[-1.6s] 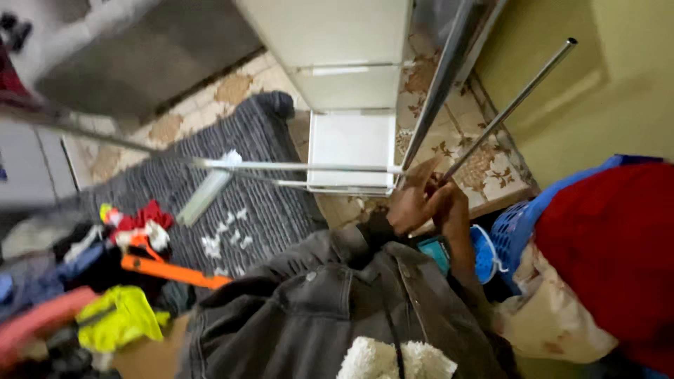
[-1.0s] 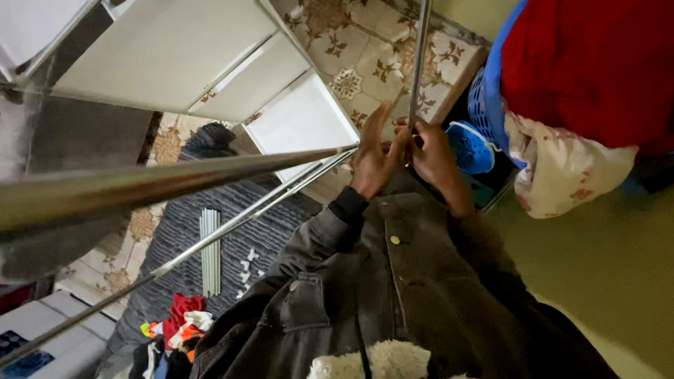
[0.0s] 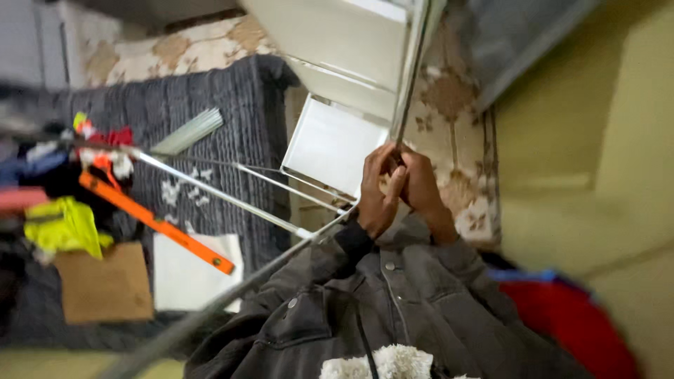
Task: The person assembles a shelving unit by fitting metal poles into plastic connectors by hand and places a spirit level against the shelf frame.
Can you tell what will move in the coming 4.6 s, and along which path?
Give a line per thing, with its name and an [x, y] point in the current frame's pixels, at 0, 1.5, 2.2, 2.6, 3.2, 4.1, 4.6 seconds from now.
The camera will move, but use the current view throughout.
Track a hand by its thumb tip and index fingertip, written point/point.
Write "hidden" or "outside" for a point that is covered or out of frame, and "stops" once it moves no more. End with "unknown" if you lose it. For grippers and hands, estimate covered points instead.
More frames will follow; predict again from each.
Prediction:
long metal pole: [411, 72] outside outside outside outside outside outside
left hand: [400, 171]/[393, 145] [420, 17]/[426, 6] outside outside outside outside outside
right hand: [385, 162]/[387, 158] [439, 9]/[428, 44] outside outside outside outside outside

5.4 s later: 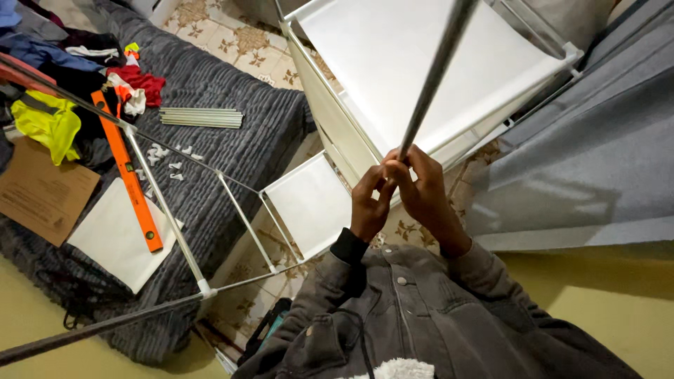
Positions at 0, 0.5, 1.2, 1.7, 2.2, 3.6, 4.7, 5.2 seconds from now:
long metal pole: [434, 80] [447, 72] [461, 68] [446, 76] [439, 74] [430, 63] [423, 54] [423, 62]

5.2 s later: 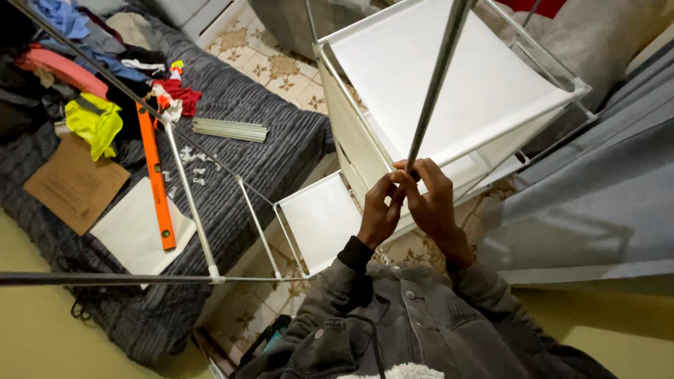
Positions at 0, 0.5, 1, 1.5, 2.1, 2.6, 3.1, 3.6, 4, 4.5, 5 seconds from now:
long metal pole: [436, 84] [433, 111] [445, 137] [445, 137] [445, 137] hidden hidden hidden hidden hidden hidden
left hand: [403, 188]/[405, 177] [396, 212]/[393, 187] [373, 235]/[378, 226] [349, 252]/[353, 244] [320, 277]/[333, 264] [228, 363]/[263, 334] [217, 364]/[244, 348] [198, 334]/[223, 324] [150, 309]/[165, 297] [125, 273]/[142, 264] [95, 264]/[109, 258]
right hand: [396, 172]/[398, 165] [404, 202]/[412, 197] [376, 230]/[381, 228] [350, 251]/[353, 248] [335, 267]/[337, 266] [277, 361]/[272, 347] [254, 372]/[249, 348] [217, 349]/[212, 329] [174, 316]/[176, 294] [143, 289]/[153, 271] [106, 269]/[120, 260]

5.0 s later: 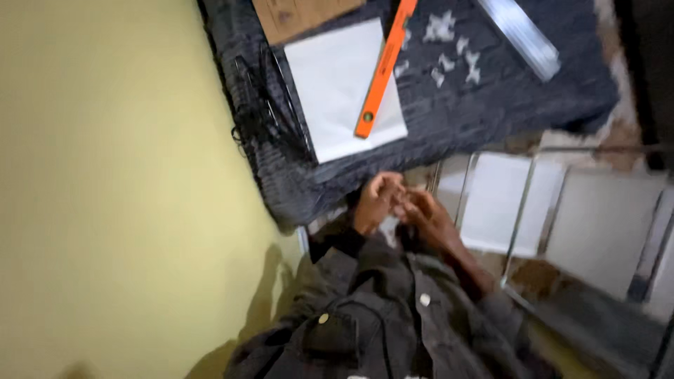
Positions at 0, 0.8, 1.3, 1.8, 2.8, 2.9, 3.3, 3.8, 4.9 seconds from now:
orange spirit level: [388, 61] [388, 61] outside outside outside outside [369, 9] [373, 66] [384, 108]
left hand: [393, 183]/[399, 179] [311, 58]/[313, 61] [343, 24]/[334, 11] [342, 32]/[341, 30] outside/[352, 9] [358, 10]/[353, 22] [360, 44]/[352, 56] [362, 42]/[370, 62] [378, 90]/[387, 102]
right hand: [407, 203]/[407, 190] [349, 70]/[355, 62] [351, 27]/[357, 23] outside/[350, 1] outside [360, 13]/outside [361, 43]/[370, 30] [370, 91]/[379, 81] [405, 156]/[405, 145]

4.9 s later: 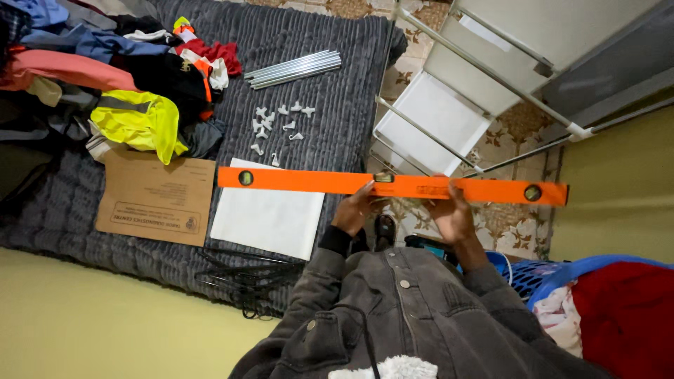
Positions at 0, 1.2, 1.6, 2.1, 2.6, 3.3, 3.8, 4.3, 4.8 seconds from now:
orange spirit level: [388, 185] [435, 200] [448, 214] [478, 230] [493, 245] [567, 217] [646, 160] outside outside
left hand: [368, 184]/[382, 179] [426, 208]/[433, 190] [462, 218]/[476, 205] [469, 241]/[481, 225] [493, 243]/[508, 229] [554, 231]/[591, 204] [644, 157]/[653, 143] outside outside
right hand: [454, 183]/[437, 177] [473, 191]/[460, 190] [480, 195]/[460, 194] [510, 219]/[490, 218] [517, 241]/[508, 227] [592, 202]/[571, 198] outside/[653, 142] outside outside

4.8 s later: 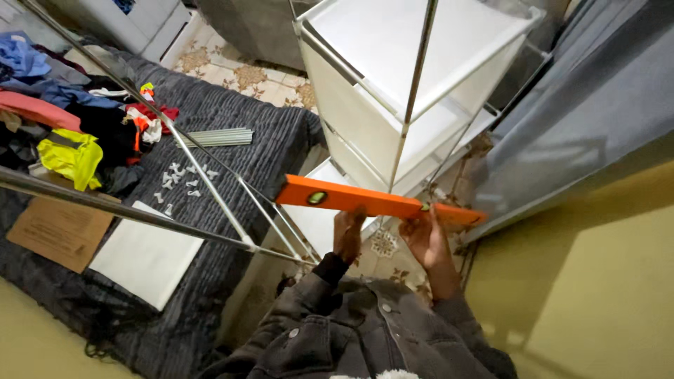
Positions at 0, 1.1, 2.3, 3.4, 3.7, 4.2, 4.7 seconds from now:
orange spirit level: [395, 206] [349, 139] [406, 80] outside outside outside outside
left hand: [362, 209]/[365, 209] [343, 125]/[350, 113] [347, 123]/[335, 88] outside outside outside outside
right hand: [434, 207]/[419, 205] [400, 143]/[389, 135] [468, 77]/[456, 60] outside outside outside outside

